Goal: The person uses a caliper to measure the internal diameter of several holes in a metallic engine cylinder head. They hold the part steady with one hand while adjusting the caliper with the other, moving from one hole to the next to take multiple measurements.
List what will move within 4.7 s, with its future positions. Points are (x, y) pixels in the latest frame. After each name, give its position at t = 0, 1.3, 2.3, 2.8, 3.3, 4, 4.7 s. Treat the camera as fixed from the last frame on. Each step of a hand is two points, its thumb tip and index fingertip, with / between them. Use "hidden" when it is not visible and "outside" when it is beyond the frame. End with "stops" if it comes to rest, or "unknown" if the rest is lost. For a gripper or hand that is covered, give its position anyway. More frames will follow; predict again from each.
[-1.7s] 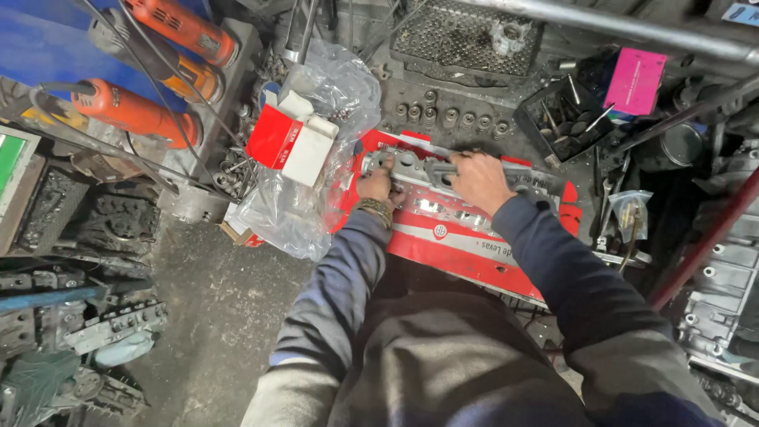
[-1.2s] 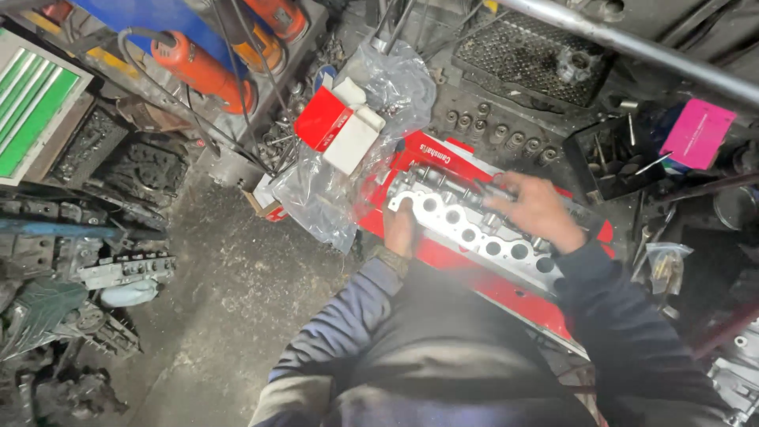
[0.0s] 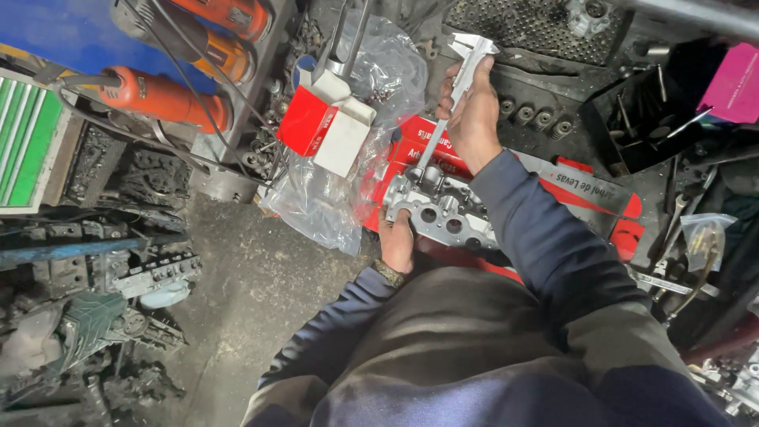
right hand: (495, 59)/(452, 75) (479, 75)/(440, 93) (477, 76)/(439, 94) (474, 75)/(433, 93) (478, 76)/(433, 92) (470, 84)/(432, 88) (468, 81)/(428, 88)

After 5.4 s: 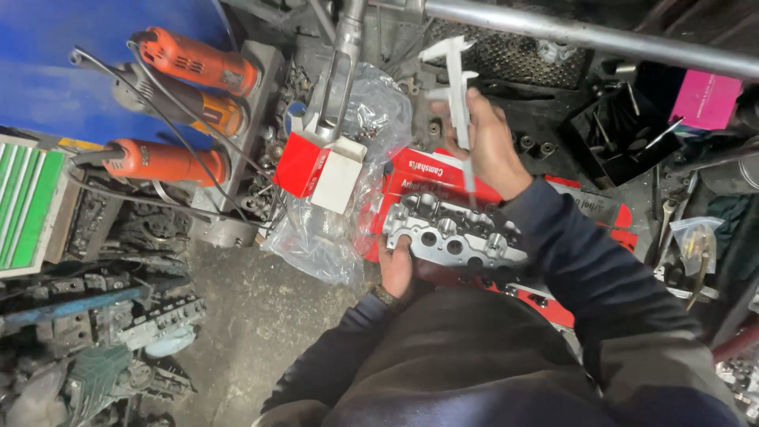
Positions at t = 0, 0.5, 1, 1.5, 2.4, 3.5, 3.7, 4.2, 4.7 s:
steel vernier caliper: (460, 109) (479, 184) (488, 189) (496, 192) (500, 200) (482, 115) (471, 123) (453, 131) (455, 132)
right hand: (470, 89)/(435, 107) (461, 193)/(457, 173) (464, 188)/(463, 172) (470, 190)/(470, 176) (470, 198)/(473, 184) (528, 92)/(468, 109) (511, 102)/(458, 125) (479, 115)/(438, 134) (468, 124)/(441, 133)

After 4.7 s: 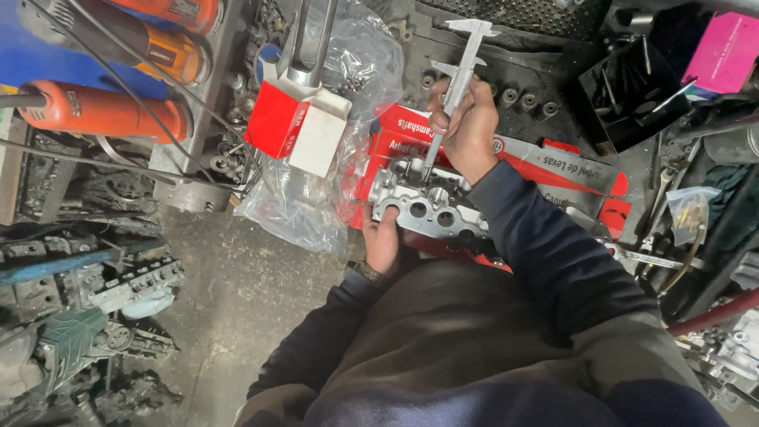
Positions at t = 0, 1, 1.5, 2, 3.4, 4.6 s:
steel vernier caliper: (457, 88) (455, 89) (455, 89) (457, 90) (456, 90) (497, 133)
right hand: (472, 78)/(439, 88) (473, 76)/(439, 93) (474, 77)/(440, 93) (474, 81)/(438, 91) (475, 79)/(436, 92) (475, 145)/(476, 110)

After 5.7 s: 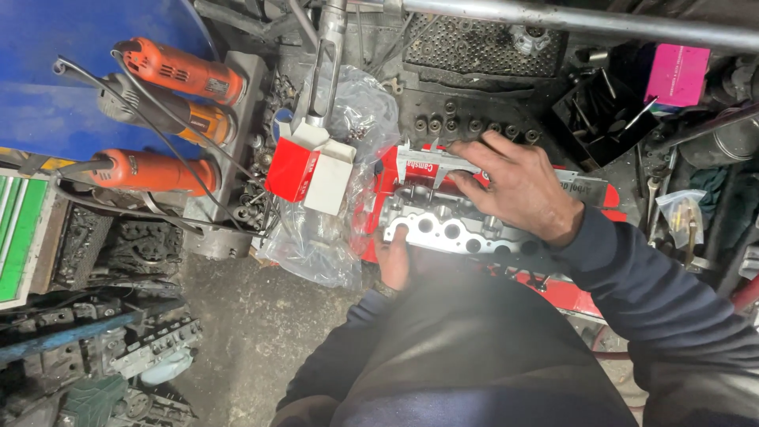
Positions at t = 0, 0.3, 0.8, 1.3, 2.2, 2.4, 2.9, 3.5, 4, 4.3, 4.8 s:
steel vernier caliper: (477, 165) (477, 166) (477, 165) (483, 169) (480, 171) (482, 178) (497, 173) (507, 170) (532, 173) (518, 167) (535, 201)
left hand: (403, 229)/(384, 226) (404, 229)/(385, 225) (402, 227)/(383, 224) (402, 225)/(381, 223) (401, 227)/(382, 223) (403, 226)/(383, 223) (404, 226)/(382, 224) (406, 225)/(383, 222) (408, 224)/(389, 221) (407, 224)/(388, 221) (408, 206)/(384, 207)
right hand: (456, 172)/(450, 153) (455, 174)/(451, 152) (456, 175)/(453, 153) (453, 169)/(459, 160) (452, 183)/(455, 157) (454, 185)/(469, 175) (477, 180)/(480, 168) (461, 163)/(490, 169) (496, 161)/(519, 181) (516, 133)/(508, 182) (515, 211)/(512, 190)

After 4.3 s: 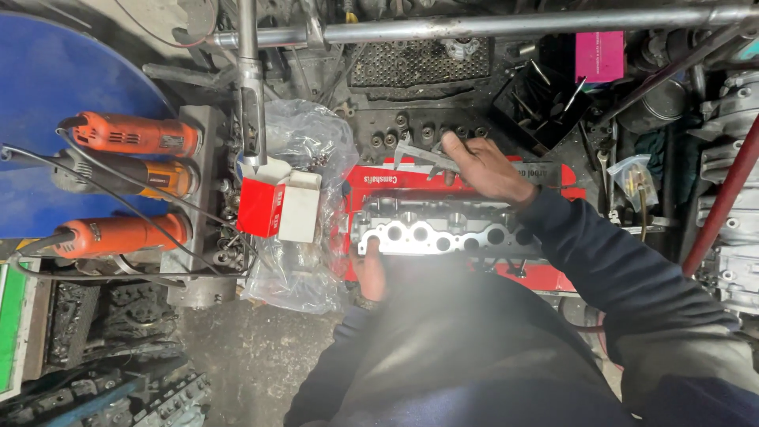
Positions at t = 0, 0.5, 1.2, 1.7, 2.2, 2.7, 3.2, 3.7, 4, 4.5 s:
aluminium cylinder head: (448, 229) (446, 227) (444, 207) (449, 216) stops
steel vernier caliper: (460, 167) (477, 197) (561, 236) (553, 278) (525, 274) (537, 269) (539, 262) (539, 264) stops
left hand: (376, 240)/(359, 241) (372, 222)/(351, 228) (368, 197)/(361, 215) (376, 220)/(347, 215) (439, 266)/(430, 262) (430, 264)/(429, 262) (432, 254)/(434, 253) (431, 251)/(430, 247) (429, 250)/(428, 246) (431, 245)/(431, 241)
right hand: (450, 136)/(455, 183) (460, 209)/(456, 190) (540, 245)/(553, 239) (528, 278)/(536, 280) (508, 274)/(523, 270) (519, 264)/(524, 268) (525, 260)/(528, 263) (523, 259)/(529, 268) (522, 259)/(528, 268) (509, 266)/(524, 262)

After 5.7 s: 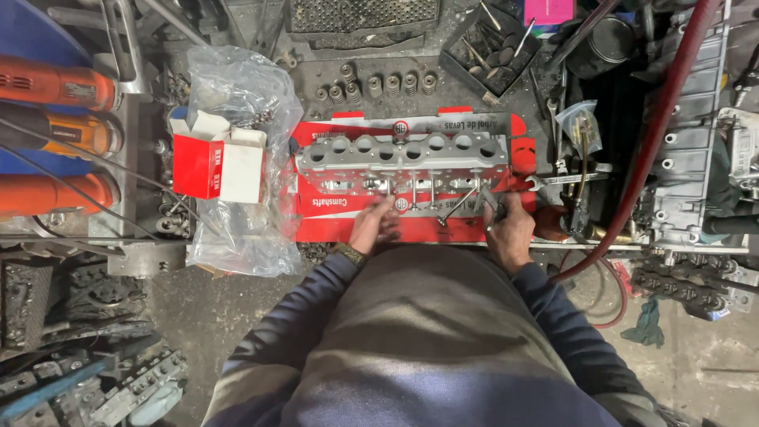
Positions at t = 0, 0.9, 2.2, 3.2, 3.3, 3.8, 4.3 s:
steel vernier caliper: (497, 208) (474, 240) (483, 226) (481, 220) (481, 220) (486, 191) (483, 262)
steel engine valve: (457, 206) (457, 206) (460, 196) (441, 192) stops
left hand: (393, 197)/(392, 208) (411, 232)/(422, 221) (426, 230)/(431, 222) (409, 247)/(413, 240) (405, 247)/(409, 240) (343, 234)/(348, 228) (270, 140)/(277, 135)
right hand: (488, 206)/(499, 205) (453, 236)/(446, 224) (471, 229)/(469, 209) (475, 222)/(477, 207) (474, 220)/(478, 209) (470, 190)/(493, 193) (470, 268)/(473, 250)

